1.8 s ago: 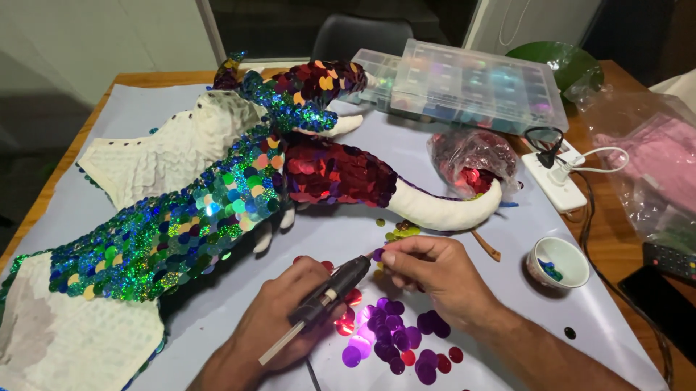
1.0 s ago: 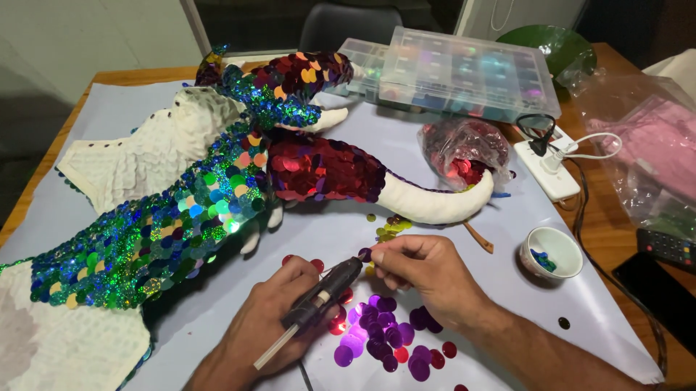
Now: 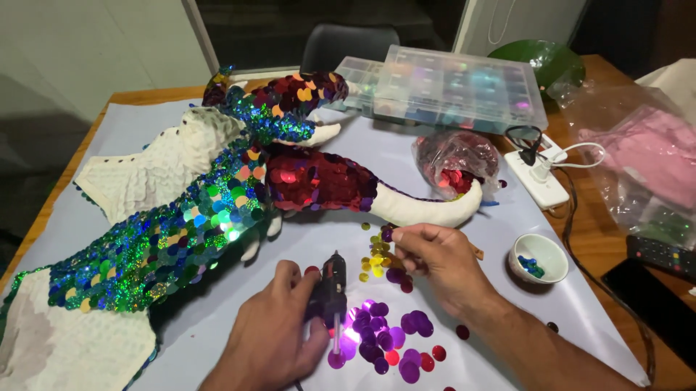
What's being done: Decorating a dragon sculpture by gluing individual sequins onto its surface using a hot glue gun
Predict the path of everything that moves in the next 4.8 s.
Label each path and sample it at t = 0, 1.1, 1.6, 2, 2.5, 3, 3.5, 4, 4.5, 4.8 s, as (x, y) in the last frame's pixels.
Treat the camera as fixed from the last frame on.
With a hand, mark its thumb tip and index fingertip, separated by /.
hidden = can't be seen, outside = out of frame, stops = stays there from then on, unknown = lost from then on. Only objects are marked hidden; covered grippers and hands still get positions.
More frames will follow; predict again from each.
sequined dragon sculpture: (231, 193) (216, 174) (203, 161) (202, 165) (201, 165) (204, 164) (196, 169) (192, 163) (205, 168) (219, 177)
purple sequin: (388, 234) (390, 215) (332, 131) (326, 126) (323, 118) hidden hidden hidden hidden hidden
left hand: (321, 322)/(318, 278) (336, 163)/(347, 121) (328, 137)/(336, 74) (328, 139)/(333, 76) (326, 136)/(331, 74) (334, 140)/(334, 89) (329, 130)/(326, 84) (318, 122)/(312, 80) (335, 150)/(338, 90) (332, 150)/(355, 125)
right hand: (394, 236)/(392, 239) (398, 221)/(396, 214) (335, 143)/(335, 145) (329, 132)/(331, 138) (330, 146)/(322, 123) (338, 147)/(350, 94) (343, 119)/(350, 66) (327, 109)/(325, 52) (346, 74)/(355, 26) (390, 163)/(384, 134)

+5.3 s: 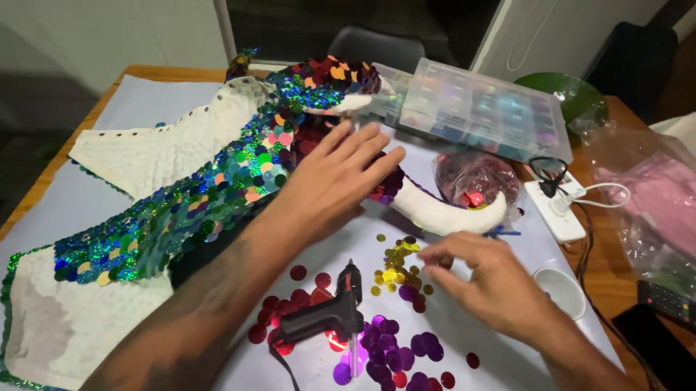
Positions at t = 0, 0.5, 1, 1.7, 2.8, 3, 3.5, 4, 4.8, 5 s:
black hot glue gun: (337, 310) (337, 310) (313, 299) (338, 316) (339, 323) (341, 327) (345, 312) stops
sequined dragon sculpture: (246, 172) (253, 172) (253, 172) (253, 172) (253, 172) (253, 172) (253, 172) (251, 162) (226, 140) (226, 140)
purple sequin: hidden hidden hidden (382, 268) (373, 274) (376, 270) (418, 242) (435, 238) (362, 118) (365, 113)
left hand: (358, 206)/(401, 150) (314, 336)/(325, 282) (322, 319)/(312, 303) (333, 346)/(335, 305) (323, 348)/(330, 318) (323, 348)/(329, 318) (333, 326)/(341, 267) (377, 157)/(385, 145) (346, 118)/(356, 63) (346, 117)/(356, 60)
right hand: (426, 273)/(417, 258) (403, 331)/(393, 315) (395, 331)/(397, 331) (386, 266)/(380, 270) (381, 274)/(378, 276) (384, 269)/(379, 272) (427, 244)/(419, 241) (445, 240)/(436, 237) (366, 127)/(361, 126) (371, 117)/(364, 118)

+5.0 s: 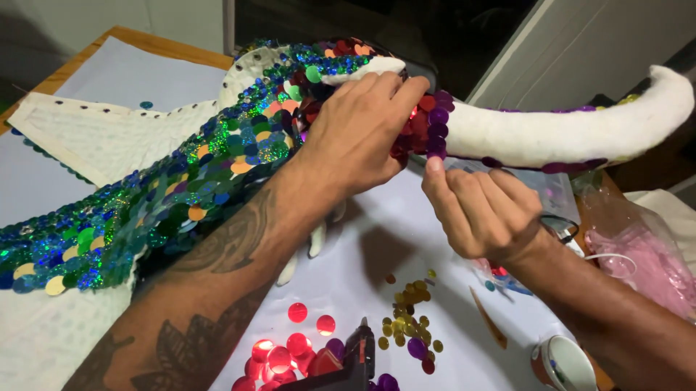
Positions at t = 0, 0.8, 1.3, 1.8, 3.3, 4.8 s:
sequined dragon sculpture: (244, 150) (241, 148) (240, 149) (241, 150) (261, 171) (267, 184)
left hand: (389, 147)/(419, 88) (395, 147)/(416, 86) (392, 147)/(415, 89) (393, 148)/(413, 93) (396, 195)/(420, 188) (453, 232)/(458, 222)
right hand: (439, 161)/(433, 161) (435, 162)/(437, 153) (417, 170)/(431, 150) (441, 151)/(429, 146) (457, 316)/(496, 252) (473, 350)/(488, 290)

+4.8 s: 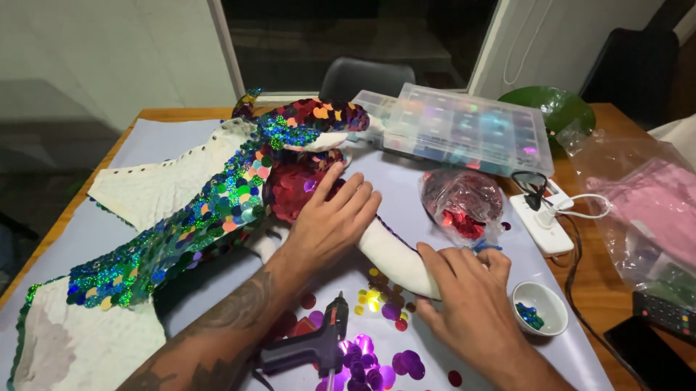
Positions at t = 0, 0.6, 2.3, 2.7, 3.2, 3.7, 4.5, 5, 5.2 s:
black hot glue gun: (324, 340) (324, 340) (303, 287) (310, 299) (312, 302) (319, 311) (320, 310) (319, 298) (323, 301)
red sequin: hidden hidden hidden hidden (347, 253) (347, 261) (351, 258) (397, 210) (377, 225)
left hand: (367, 204)/(374, 195) (309, 273)/(296, 219) (319, 321)/(305, 272) (319, 324)/(316, 286) (321, 323)/(315, 305) (321, 323)/(315, 313) (329, 325)/(321, 313) (325, 317)/(323, 302) (330, 323)/(328, 304)

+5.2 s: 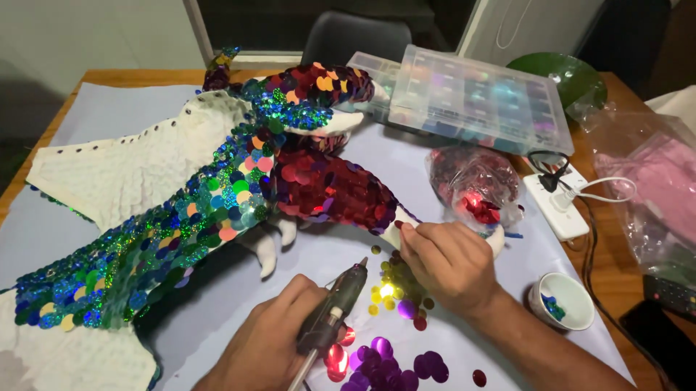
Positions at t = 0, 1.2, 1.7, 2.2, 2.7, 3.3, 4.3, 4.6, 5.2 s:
black hot glue gun: (333, 307) (327, 304) (324, 302) (326, 306) (331, 310) (326, 297) (350, 319) stops
purple sequin: hidden hidden hidden hidden (378, 331) (362, 324) (390, 276) stops
left hand: (345, 337)/(340, 313) (334, 333)/(325, 303) (337, 332)/(322, 305) (337, 336)/(325, 309) (357, 335)/(339, 323) (356, 330)/(349, 317) (373, 365)/(355, 329) (368, 351)/(354, 331) (367, 348)/(363, 336)
right hand: (399, 231)/(408, 237) (415, 247)/(398, 230) (386, 390)/(383, 371) (396, 386)/(399, 382) (383, 330)/(370, 301) (376, 317)/(368, 294) (400, 278)/(393, 279) (398, 282)/(391, 283) (401, 281)/(393, 278)

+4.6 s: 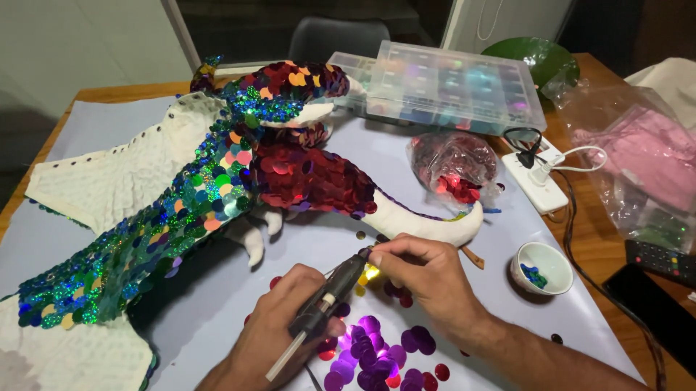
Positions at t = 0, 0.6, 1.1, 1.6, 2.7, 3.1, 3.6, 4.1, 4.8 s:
black hot glue gun: (329, 295) (329, 297) (330, 298) (328, 295) (325, 291) (315, 284) (312, 284) (307, 282) (286, 275)
purple sequin: (365, 254) (368, 252) (372, 247) (377, 190) (376, 194) hidden hidden hidden hidden
purple sequin: hidden hidden hidden hidden hidden hidden hidden (361, 295) (338, 302)
left hand: (347, 321)/(336, 308) (346, 319)/(345, 311) (345, 320)/(336, 316) (343, 321)/(331, 305) (339, 318)/(327, 299) (336, 311)/(323, 292) (333, 314)/(313, 290) (325, 312)/(318, 294) (334, 299)/(327, 298)
right hand: (374, 257)/(368, 259) (377, 256)/(371, 255) (380, 248)/(375, 250) (381, 199)/(383, 195) (405, 197)/(390, 191) (415, 221)/(388, 205) (363, 364)/(356, 342) (364, 296)/(362, 297) (348, 303)/(344, 294)

